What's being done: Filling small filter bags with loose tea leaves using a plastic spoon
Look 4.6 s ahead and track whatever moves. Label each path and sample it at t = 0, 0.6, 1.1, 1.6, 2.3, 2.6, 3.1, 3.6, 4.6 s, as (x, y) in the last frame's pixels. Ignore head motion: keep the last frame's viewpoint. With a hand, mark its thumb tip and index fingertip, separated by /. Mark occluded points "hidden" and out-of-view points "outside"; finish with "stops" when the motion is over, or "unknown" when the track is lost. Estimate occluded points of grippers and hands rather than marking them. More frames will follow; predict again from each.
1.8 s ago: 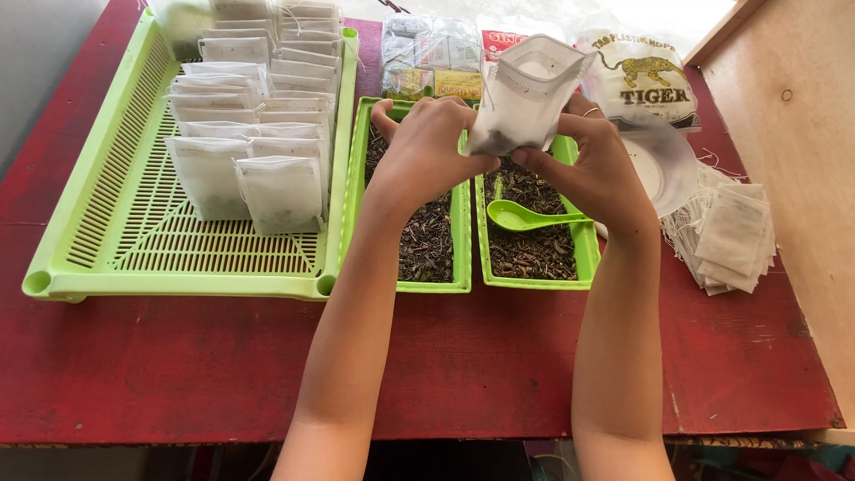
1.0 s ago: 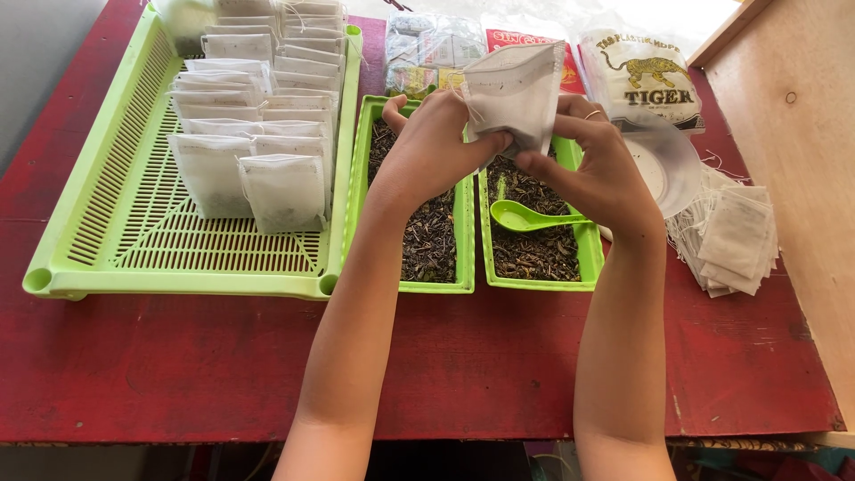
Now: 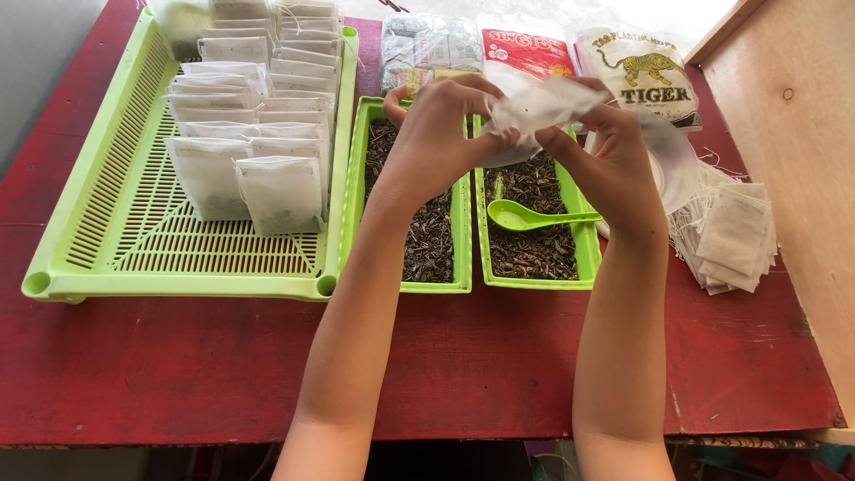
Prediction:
white filter tea bag: (534, 118) (553, 108) (539, 112) (531, 106) (524, 106) (521, 134) (507, 130) (504, 118) (664, 128)
left hand: (526, 141)/(512, 130) (525, 124)/(504, 131) (525, 133)/(506, 141) (518, 134)/(504, 142) (504, 139)/(486, 145) (506, 142)/(490, 139) (485, 112)/(484, 122) (477, 102)/(473, 99) (644, 98)/(633, 110)
right hand: (534, 130)/(531, 125) (557, 108)/(554, 102) (536, 124)/(538, 116) (531, 126)/(534, 120) (516, 120)/(522, 125) (535, 129)/(537, 123) (537, 121)/(536, 120) (540, 108)/(548, 105) (710, 123)/(716, 118)

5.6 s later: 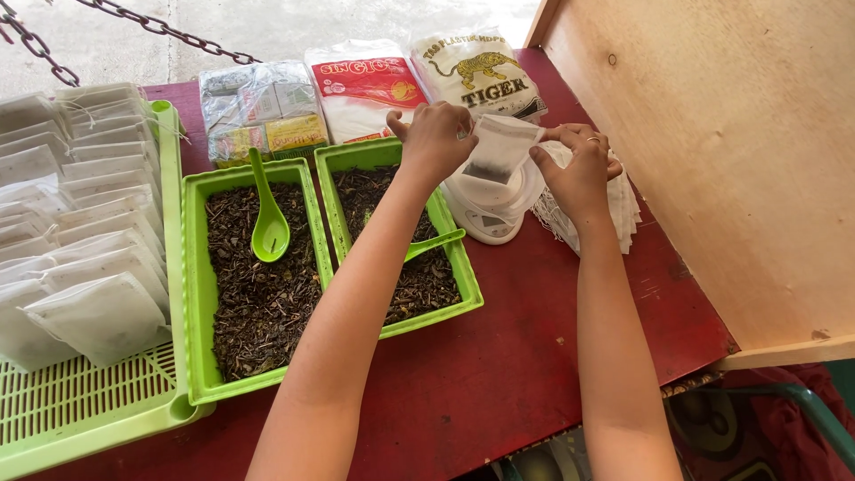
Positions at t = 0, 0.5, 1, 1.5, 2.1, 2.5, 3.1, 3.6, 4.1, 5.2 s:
white filter tea bag: (500, 148) (491, 143) (491, 143) (491, 143) (492, 143) (493, 145) (502, 150) (486, 132) (220, 130) outside
left hand: (472, 138)/(470, 136) (459, 137)/(459, 134) (454, 138)/(455, 139) (456, 135)/(457, 137) (462, 115)/(482, 98) (460, 114)/(475, 111) (496, 125)/(499, 126) (462, 110)/(459, 105) (170, 104)/(167, 110) outside
right hand: (533, 153)/(538, 143) (539, 159)/(543, 143) (539, 163)/(542, 149) (539, 159)/(539, 148) (519, 123)/(523, 115) (517, 123)/(520, 119) (523, 139)/(531, 135) (514, 118)/(526, 121) (260, 117)/(270, 110) outside

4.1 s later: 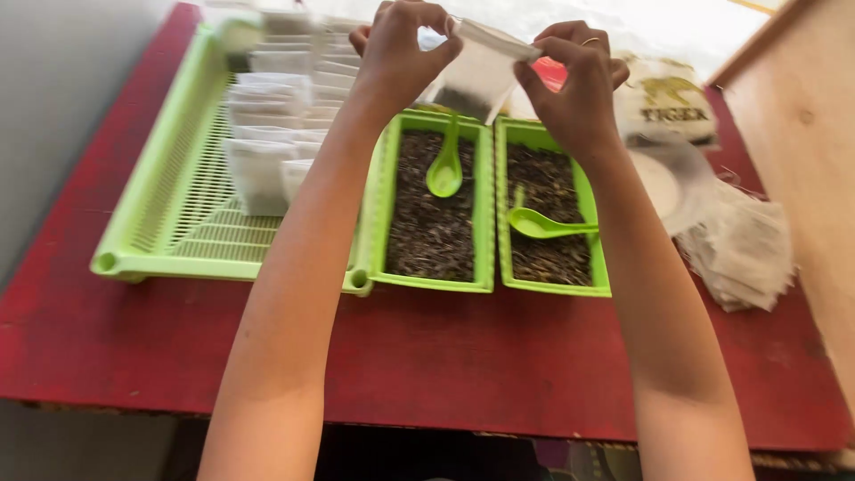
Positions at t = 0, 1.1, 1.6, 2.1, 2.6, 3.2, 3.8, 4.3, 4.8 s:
white filter tea bag: (478, 69) (216, 31) (237, 48) stops
white filter tea bag: hidden hidden hidden hidden (756, 253) (756, 253) (759, 249) (746, 151) (552, 85)
left hand: (457, 38)/(452, 42) (175, 16)/(194, 9) (197, 33)/(182, 8) (255, 18)/(261, 24) (504, 72)/(504, 79) (713, 209)/(717, 215) (711, 255)/(714, 249) (697, 192)/(696, 166) (518, 64)/(523, 71)
right hand: (515, 67)/(523, 65) (247, 19)/(248, 17) (278, 35)/(275, 10) (327, 48)/(323, 44) (538, 97)/(528, 93) (784, 244)/(779, 240) (770, 254)/(777, 259) (767, 159)/(774, 157) (573, 84)/(582, 88)

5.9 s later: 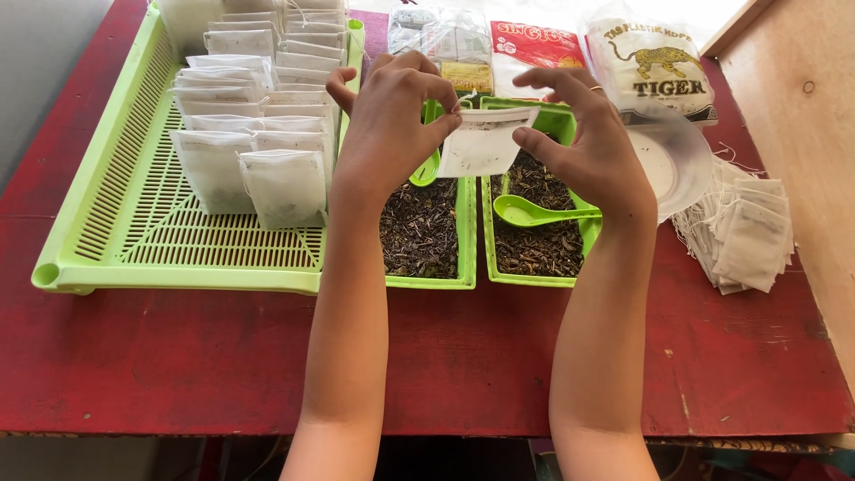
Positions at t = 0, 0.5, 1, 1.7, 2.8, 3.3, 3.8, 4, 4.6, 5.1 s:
white filter tea bag: (481, 142) (488, 142) (480, 146) (484, 149) (475, 148) (475, 157) (469, 168) (472, 153) (474, 149) (464, 141)
left hand: (463, 119)/(459, 123) (466, 130)/(469, 44) (477, 124)/(479, 117) (496, 133)/(464, 99) (468, 117)/(463, 119) (469, 124)/(471, 129) (480, 130)/(485, 136) (505, 129)/(500, 94) (454, 173)/(449, 178) (439, 170)/(440, 157)
right hand: (520, 135)/(517, 87) (492, 125)/(503, 120) (490, 128)/(495, 120) (490, 129)/(498, 122) (497, 134)/(510, 127) (498, 132)/(503, 131) (484, 141)/(489, 134) (494, 128)/(499, 124) (514, 137)/(514, 115) (560, 200)/(570, 200)

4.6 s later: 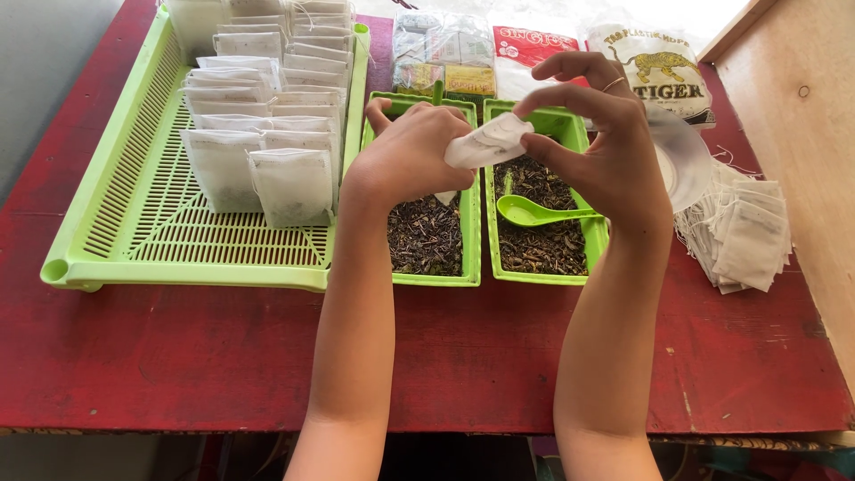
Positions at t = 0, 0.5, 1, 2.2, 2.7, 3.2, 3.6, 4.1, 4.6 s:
white filter tea bag: (481, 147) (469, 142) (474, 148) (478, 150) (477, 138) (489, 156) (508, 145) (491, 119) (467, 103)
green plastic spoon: (537, 214) (537, 214) (540, 195) (538, 200) (579, 152) (578, 136) (573, 109) (583, 73) (550, 183)
left hand: (459, 173)/(455, 177) (444, 170)/(445, 158) (445, 167)/(450, 161) (444, 164)/(449, 165) (448, 157)/(445, 159) (453, 174)/(456, 167) (509, 181)/(487, 169) (494, 141)/(465, 148) (479, 125)/(442, 136)
right hand: (520, 136)/(520, 115) (562, 201)/(572, 202) (560, 177)/(566, 171) (553, 160)/(559, 171) (628, 112)/(620, 130) (653, 93)/(645, 109) (632, 87)/(625, 101) (660, 87)/(648, 84) (580, 151)/(601, 155)

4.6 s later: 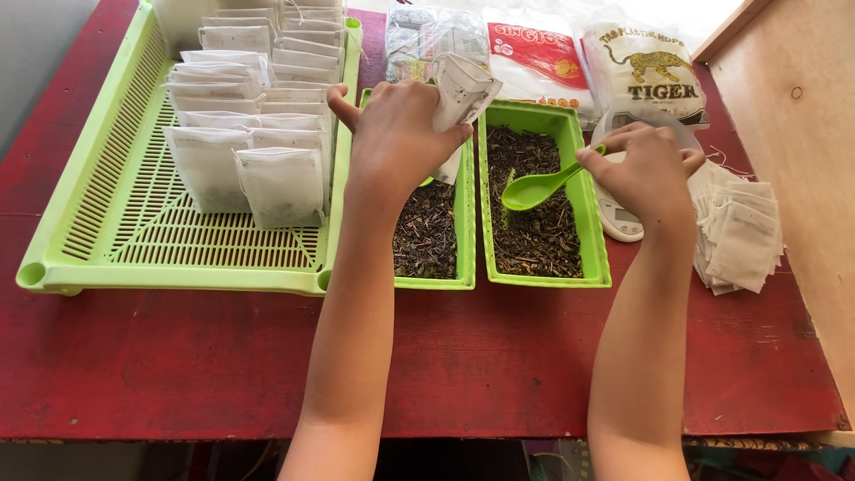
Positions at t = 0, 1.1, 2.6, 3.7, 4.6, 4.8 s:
white filter tea bag: (461, 103) (515, 111) (548, 94) (534, 95) (543, 101) (543, 93)
green plastic spoon: (545, 184) (529, 208) stops
left hand: (473, 125)/(435, 136) (524, 136)/(500, 137) (518, 160)/(484, 155) (509, 148)/(466, 151) (490, 158)/(484, 154) (490, 155)/(487, 156)
right hand: (575, 152)/(596, 156) (526, 125)/(532, 118) (530, 140)/(535, 143) (519, 151)/(520, 147) (520, 148)/(530, 151) (518, 149)/(528, 154)

